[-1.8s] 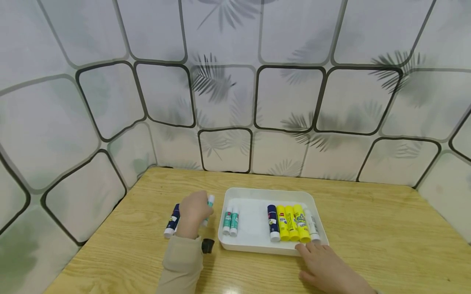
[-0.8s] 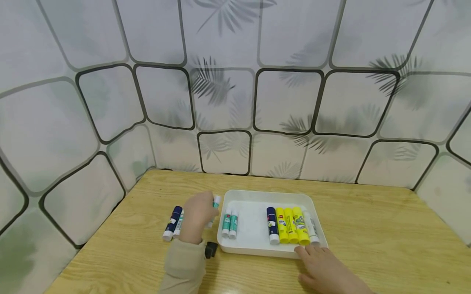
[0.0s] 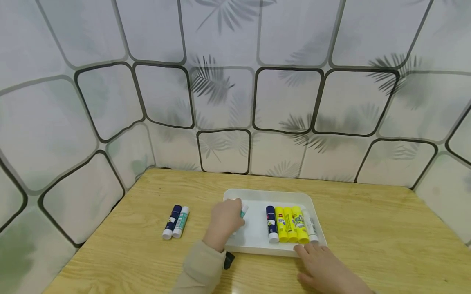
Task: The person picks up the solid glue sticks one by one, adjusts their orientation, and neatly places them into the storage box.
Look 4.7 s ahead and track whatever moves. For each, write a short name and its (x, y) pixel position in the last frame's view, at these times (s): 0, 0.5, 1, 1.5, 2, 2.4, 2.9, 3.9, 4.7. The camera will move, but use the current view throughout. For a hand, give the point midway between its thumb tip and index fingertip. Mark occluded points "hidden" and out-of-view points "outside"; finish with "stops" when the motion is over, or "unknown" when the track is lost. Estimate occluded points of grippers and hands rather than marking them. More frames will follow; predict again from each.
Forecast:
teal and white glue stick: (241, 216) (246, 218) hidden hidden hidden hidden (250, 227) hidden (244, 225)
left hand: (240, 217) (245, 219) (244, 222) (246, 226) (245, 229) (244, 231) (245, 229) (245, 226) (240, 217)

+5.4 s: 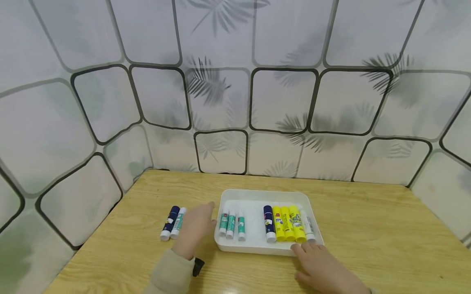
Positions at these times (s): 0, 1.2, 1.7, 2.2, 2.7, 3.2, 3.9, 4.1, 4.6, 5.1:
teal and white glue stick: (179, 222) (179, 222) (185, 213) (184, 213) (184, 214) (184, 213) (185, 211) (190, 215) (198, 224) (203, 234)
left hand: (216, 215) (183, 218) (183, 220) (182, 221) (181, 219) (179, 219) (184, 217) (187, 221) (193, 229) (201, 233)

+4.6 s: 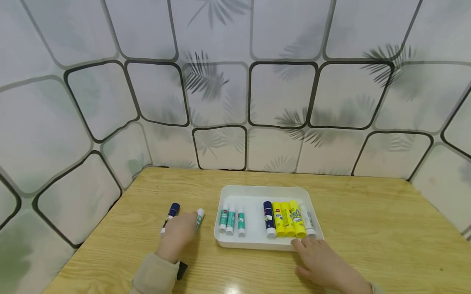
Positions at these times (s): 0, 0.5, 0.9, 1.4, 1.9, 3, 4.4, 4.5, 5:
teal and white glue stick: (197, 222) (202, 232) (211, 228) (213, 218) (231, 216) (258, 221) hidden hidden hidden
left hand: (193, 226) (201, 230) (208, 231) (211, 220) (229, 216) (255, 225) (252, 222) stops

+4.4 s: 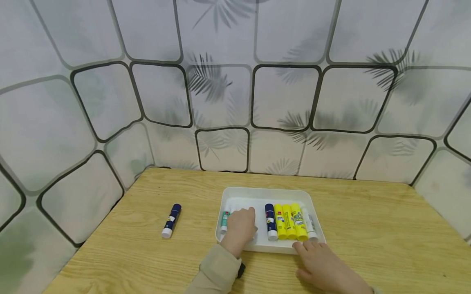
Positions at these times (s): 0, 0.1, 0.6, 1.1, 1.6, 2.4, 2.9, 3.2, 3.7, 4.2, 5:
navy blue glue stick: (171, 221) (171, 221) (171, 221) (171, 221) (171, 221) (173, 219) (173, 219) (174, 219) (175, 219) (183, 214) (212, 209)
left hand: (253, 223) (254, 224) (252, 220) (224, 205) (182, 214) (171, 221) (171, 222) (170, 222) (172, 224) (181, 219) (211, 213)

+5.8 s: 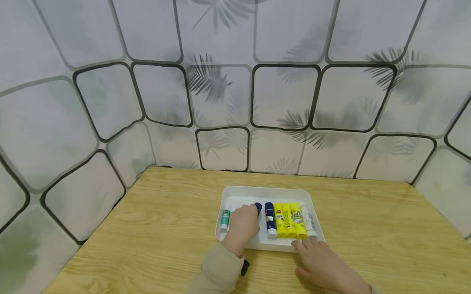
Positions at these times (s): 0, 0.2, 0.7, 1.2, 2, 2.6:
navy blue glue stick: (257, 211) (260, 209) (259, 208) (256, 210) (255, 220) (255, 220)
left hand: (255, 221) (259, 222) (262, 220) (263, 225) (252, 258) (251, 252)

